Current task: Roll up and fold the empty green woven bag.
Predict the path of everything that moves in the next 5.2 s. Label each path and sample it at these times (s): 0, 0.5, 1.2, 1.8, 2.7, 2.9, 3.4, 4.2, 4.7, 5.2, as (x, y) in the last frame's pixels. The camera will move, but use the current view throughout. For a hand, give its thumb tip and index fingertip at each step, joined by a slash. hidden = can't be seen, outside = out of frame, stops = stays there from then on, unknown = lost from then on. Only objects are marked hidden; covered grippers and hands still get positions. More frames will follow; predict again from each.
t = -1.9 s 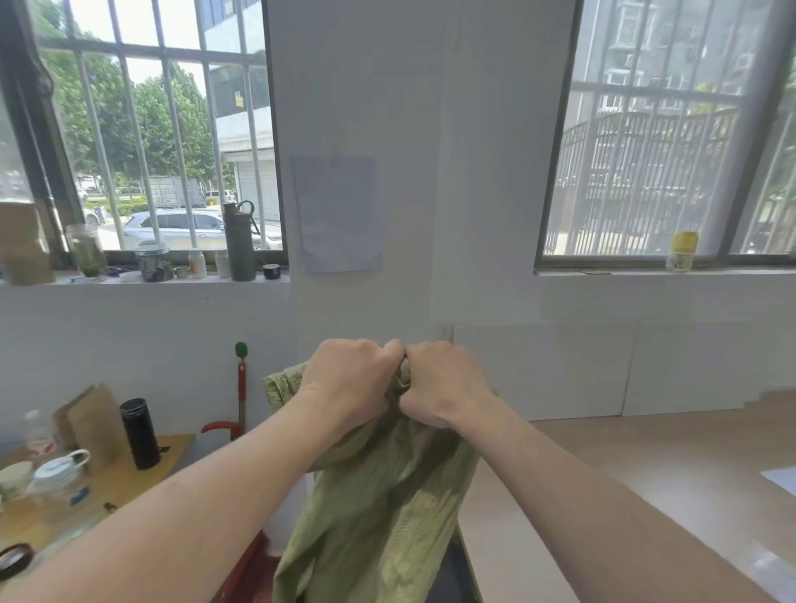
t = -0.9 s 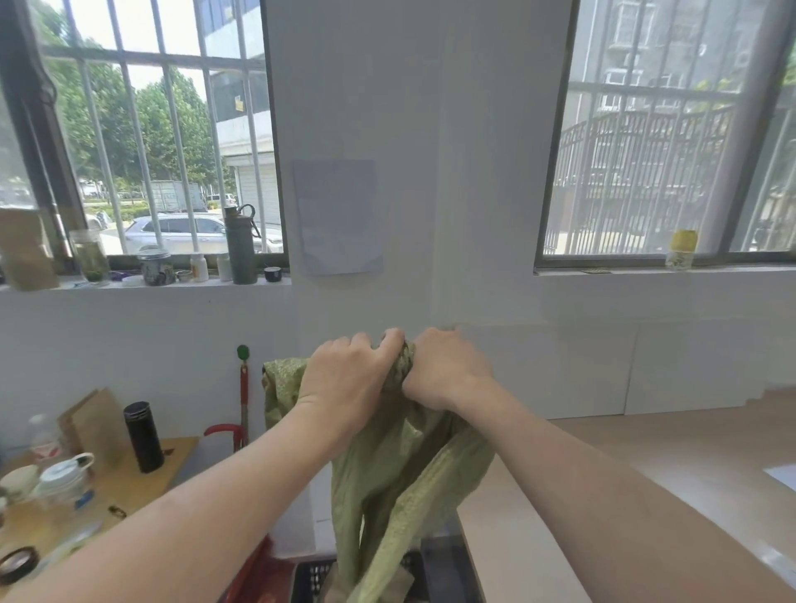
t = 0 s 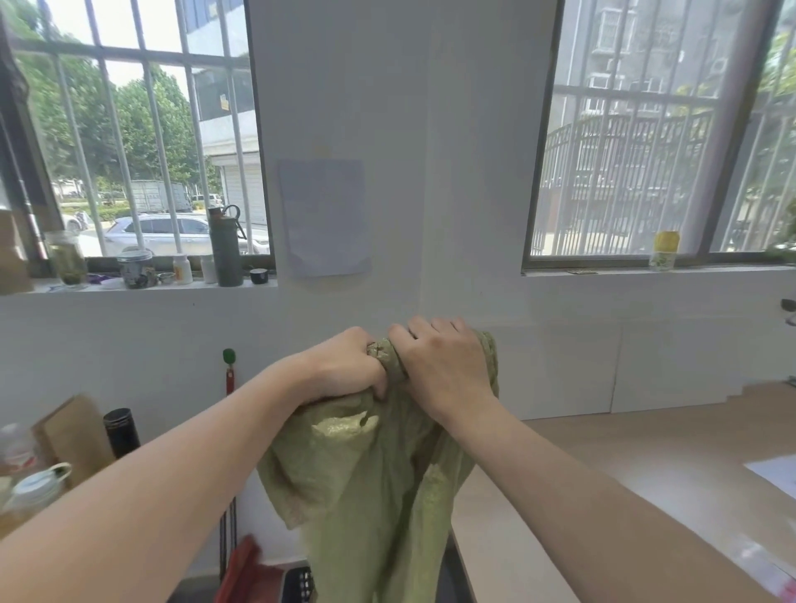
green woven bag: (379, 454) (374, 443) (381, 454) (377, 450) (393, 414) (386, 439) (374, 458) (381, 441) (383, 434) (387, 388)
left hand: (382, 393)/(373, 388) (349, 379)/(369, 349) (380, 394)/(375, 387) (364, 385)/(373, 359) (395, 404)/(381, 379) (389, 409)/(381, 364) (371, 386)/(375, 359) (343, 408)/(363, 367) (359, 391)/(368, 364) (396, 420)/(382, 384)
right hand: (424, 362)/(414, 355) (408, 375)/(409, 370) (408, 380)/(409, 340) (406, 387)/(406, 378) (434, 378)/(421, 371) (414, 380)/(402, 363) (406, 399)/(405, 355) (420, 394)/(416, 386) (410, 417)/(397, 342) (422, 386)/(407, 366)

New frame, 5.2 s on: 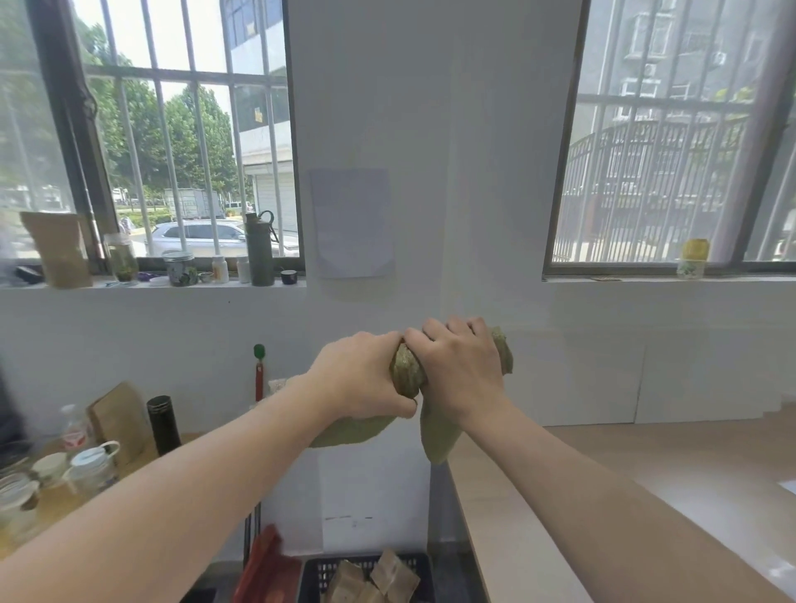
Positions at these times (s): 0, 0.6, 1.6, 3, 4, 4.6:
left hand: (412, 400)/(401, 369) (371, 376)/(372, 350) (350, 400)/(371, 363) (344, 376)/(377, 336) (343, 387)/(361, 355) (377, 384)/(368, 380)
right hand: (437, 373)/(424, 354) (424, 378)/(413, 347) (434, 383)/(430, 376) (425, 384)/(427, 365) (424, 383)/(418, 369) (423, 387)/(413, 363)

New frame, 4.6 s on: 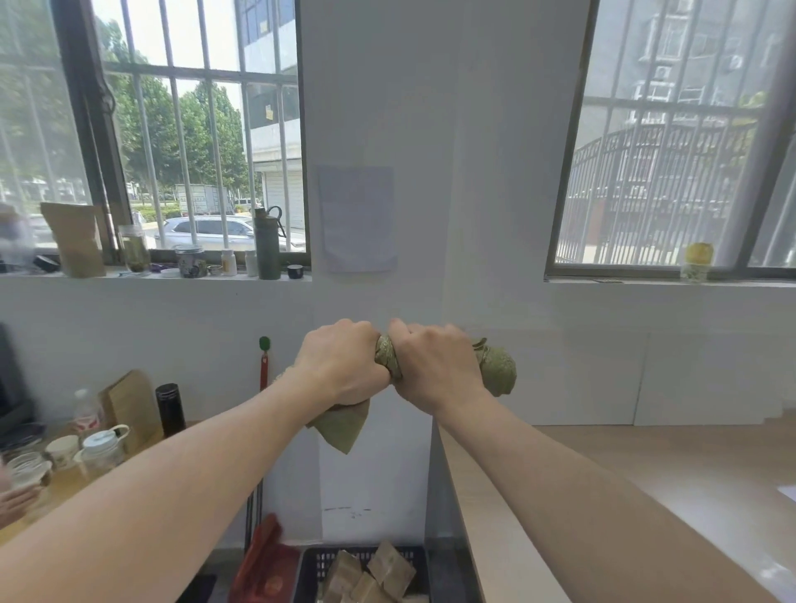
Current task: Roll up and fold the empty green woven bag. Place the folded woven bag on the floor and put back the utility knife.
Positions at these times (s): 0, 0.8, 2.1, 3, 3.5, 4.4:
green woven bag: (388, 361) (347, 453) outside outside outside outside
left hand: (375, 370)/(367, 366) (342, 451)/(304, 370) outside outside outside outside
right hand: (419, 374)/(409, 351) (346, 470)/(362, 470) outside outside outside outside

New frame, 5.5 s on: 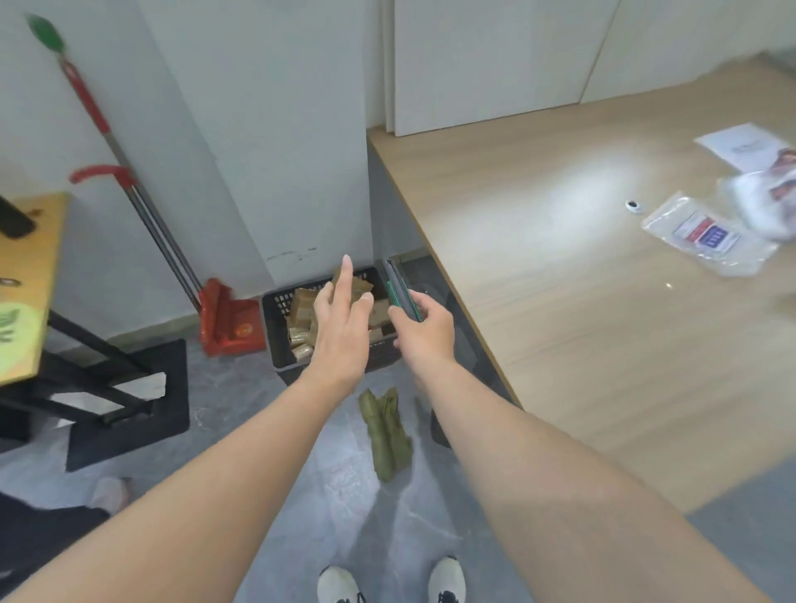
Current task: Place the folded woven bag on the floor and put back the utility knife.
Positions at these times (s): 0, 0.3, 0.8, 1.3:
black and green utility knife: (403, 293) (472, 256) (501, 244) (494, 251)
left hand: (364, 291)/(345, 255) (413, 248)/(397, 214) (455, 234)/(443, 212) (453, 250)/(440, 237)
right hand: (394, 311)/(396, 293) (463, 273)/(459, 265) (491, 257)/(496, 254) (491, 264)/(497, 259)

